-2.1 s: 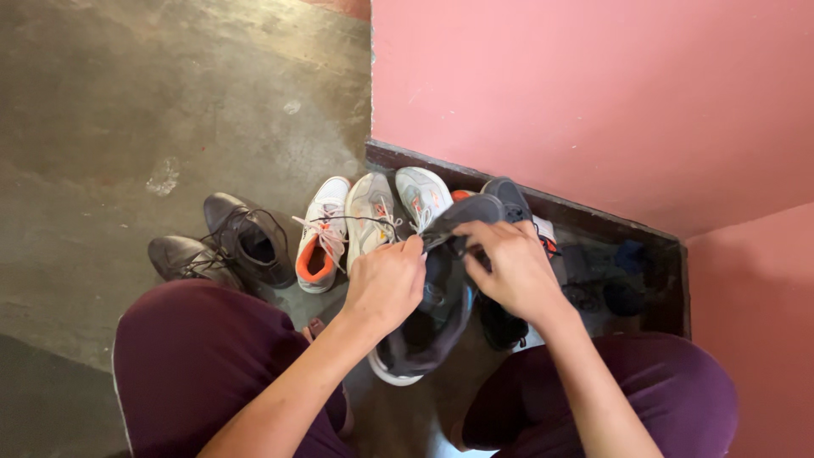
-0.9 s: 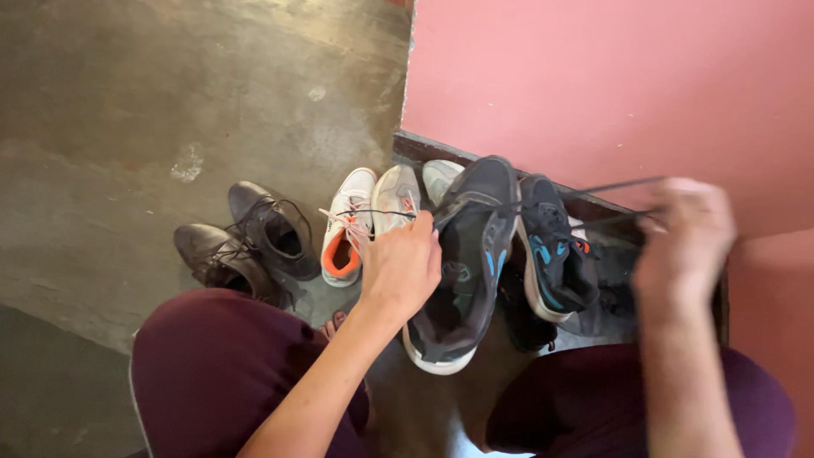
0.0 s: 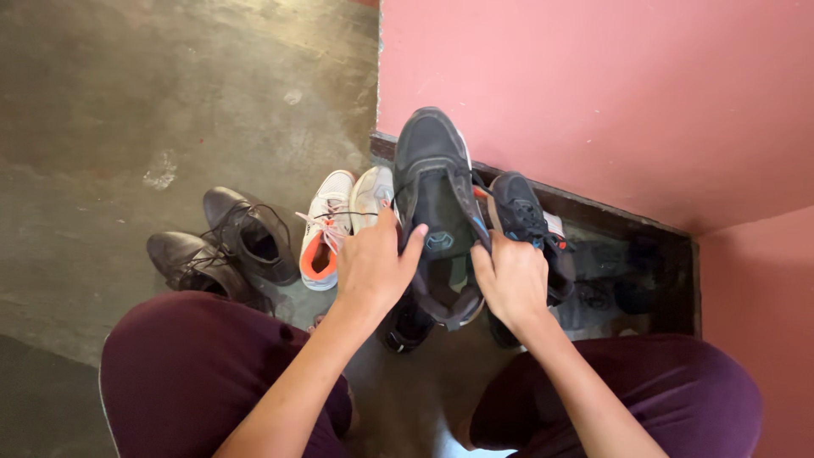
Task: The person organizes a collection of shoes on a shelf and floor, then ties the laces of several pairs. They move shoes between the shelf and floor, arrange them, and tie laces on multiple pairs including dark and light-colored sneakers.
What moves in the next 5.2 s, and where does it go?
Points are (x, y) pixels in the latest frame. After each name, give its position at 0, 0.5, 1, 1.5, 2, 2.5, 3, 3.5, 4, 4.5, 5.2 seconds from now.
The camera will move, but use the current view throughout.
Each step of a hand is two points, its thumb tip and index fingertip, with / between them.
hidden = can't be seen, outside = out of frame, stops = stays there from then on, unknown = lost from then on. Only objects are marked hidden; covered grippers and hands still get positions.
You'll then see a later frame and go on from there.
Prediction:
black sneaker with blue swoosh: (438, 216) (334, 179) (248, 114) (280, 151) stops
light grey sneaker with white laces: (371, 206) (371, 206) (371, 206) (371, 206) (370, 217) (356, 168) (401, 139) (417, 139) (477, 191) (484, 201) (481, 204)
left hand: (424, 228)/(393, 235) (369, 170)/(340, 208) (305, 118)/(286, 115) (304, 106)/(305, 109) (266, 76)/(279, 78) (334, 94)/(343, 95) (451, 229)/(396, 210) (408, 192)/(382, 185) (435, 233)/(410, 220) stops
right hand: (474, 245)/(486, 253) (378, 202)/(397, 195) (311, 137)/(321, 139) (383, 226)/(392, 214) (384, 281)/(406, 263) (404, 239)/(421, 229) (446, 263)/(451, 251) (490, 230)/(481, 210) (473, 239)/(482, 213) (472, 235)/(480, 222) (486, 228)/(492, 215)

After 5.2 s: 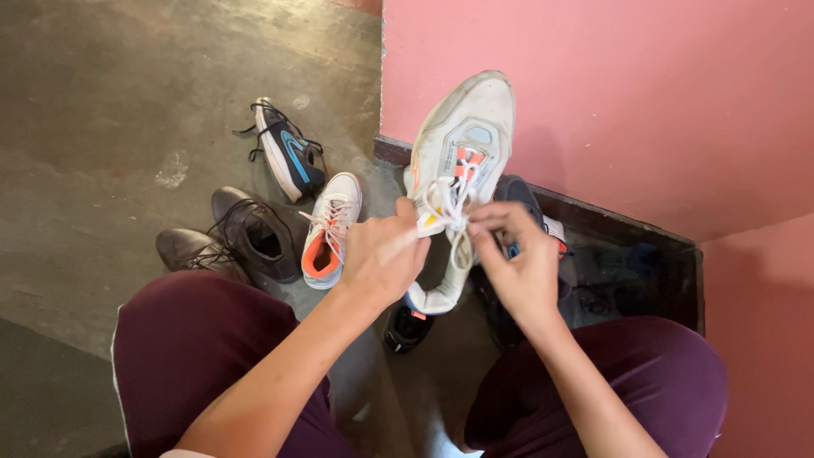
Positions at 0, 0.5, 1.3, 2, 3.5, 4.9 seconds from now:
light grey sneaker with white laces: (455, 193) (457, 200) (464, 225) (453, 270) (455, 297) (466, 265)
left hand: (428, 235)/(405, 224) (426, 242)/(404, 223) (433, 258)/(413, 244) (458, 264)/(465, 249) (455, 276)/(472, 251) (460, 311)/(437, 268)
right hand: (476, 229)/(482, 217) (476, 231)/(484, 209) (470, 251)/(476, 242) (475, 260)/(484, 249) (476, 269)/(477, 263) (574, 233)/(571, 235)

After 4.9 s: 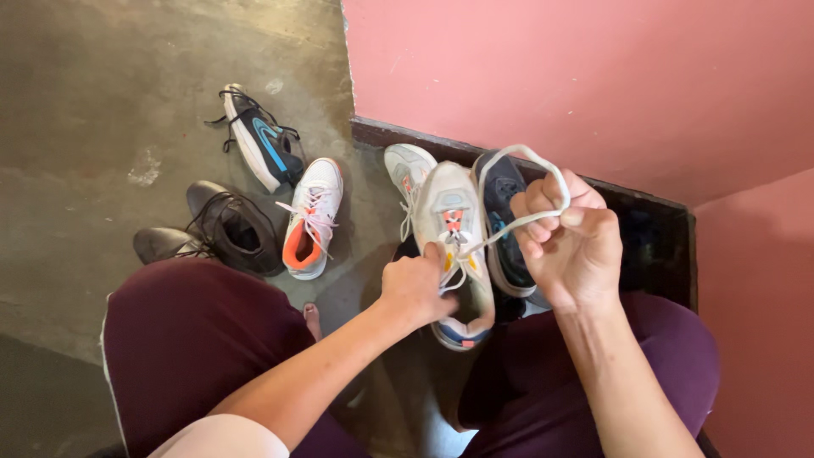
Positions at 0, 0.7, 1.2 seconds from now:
light grey sneaker with white laces: (454, 251) (454, 197) (442, 207)
left hand: (452, 297)/(427, 256) (430, 212)/(423, 205) (447, 209)/(443, 203)
right hand: (561, 211)/(558, 214) (488, 195)/(499, 215) (472, 217)/(488, 226)

